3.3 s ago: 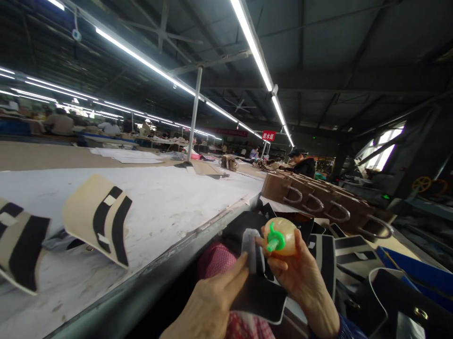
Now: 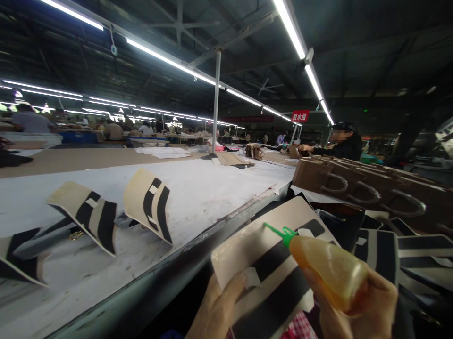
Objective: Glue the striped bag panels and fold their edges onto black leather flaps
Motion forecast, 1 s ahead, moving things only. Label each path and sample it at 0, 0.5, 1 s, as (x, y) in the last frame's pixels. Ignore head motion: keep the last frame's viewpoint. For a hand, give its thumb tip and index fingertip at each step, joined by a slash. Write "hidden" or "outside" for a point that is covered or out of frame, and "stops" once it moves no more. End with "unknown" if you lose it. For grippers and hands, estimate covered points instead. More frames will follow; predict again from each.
glue bottle with green nozzle: hidden (319, 290) (341, 268)
striped beige panel with black flap: (273, 268) (273, 268) (273, 278)
left hand: (245, 282)/(241, 270) (245, 300)/(237, 278) (238, 280)/(234, 272)

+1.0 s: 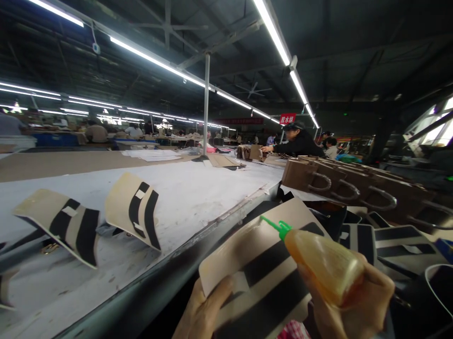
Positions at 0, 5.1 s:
glue bottle with green nozzle: (322, 263) (424, 295)
striped beige panel with black flap: (262, 278) (185, 201)
right hand: (295, 271)/(341, 262) (428, 292)/(435, 296)

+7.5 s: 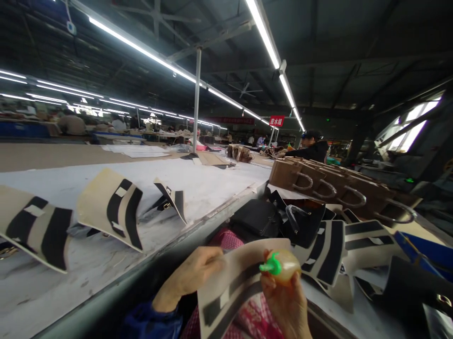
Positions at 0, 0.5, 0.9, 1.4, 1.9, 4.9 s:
glue bottle with green nozzle: (283, 266) (252, 256) (251, 255) (265, 253) (256, 255) (276, 274)
striped beige panel with black flap: (237, 285) (223, 287) (227, 288) (226, 282) (247, 291) (242, 270)
left hand: (227, 262)/(217, 271) (195, 293)/(202, 253) (208, 268)/(210, 259) (212, 261)/(215, 257) (224, 265)/(229, 265) (214, 280)/(219, 276)
right hand: (294, 271)/(279, 254) (257, 255)/(251, 249) (257, 254)/(250, 249) (271, 255)/(266, 242) (260, 255)/(254, 244) (257, 270)/(287, 252)

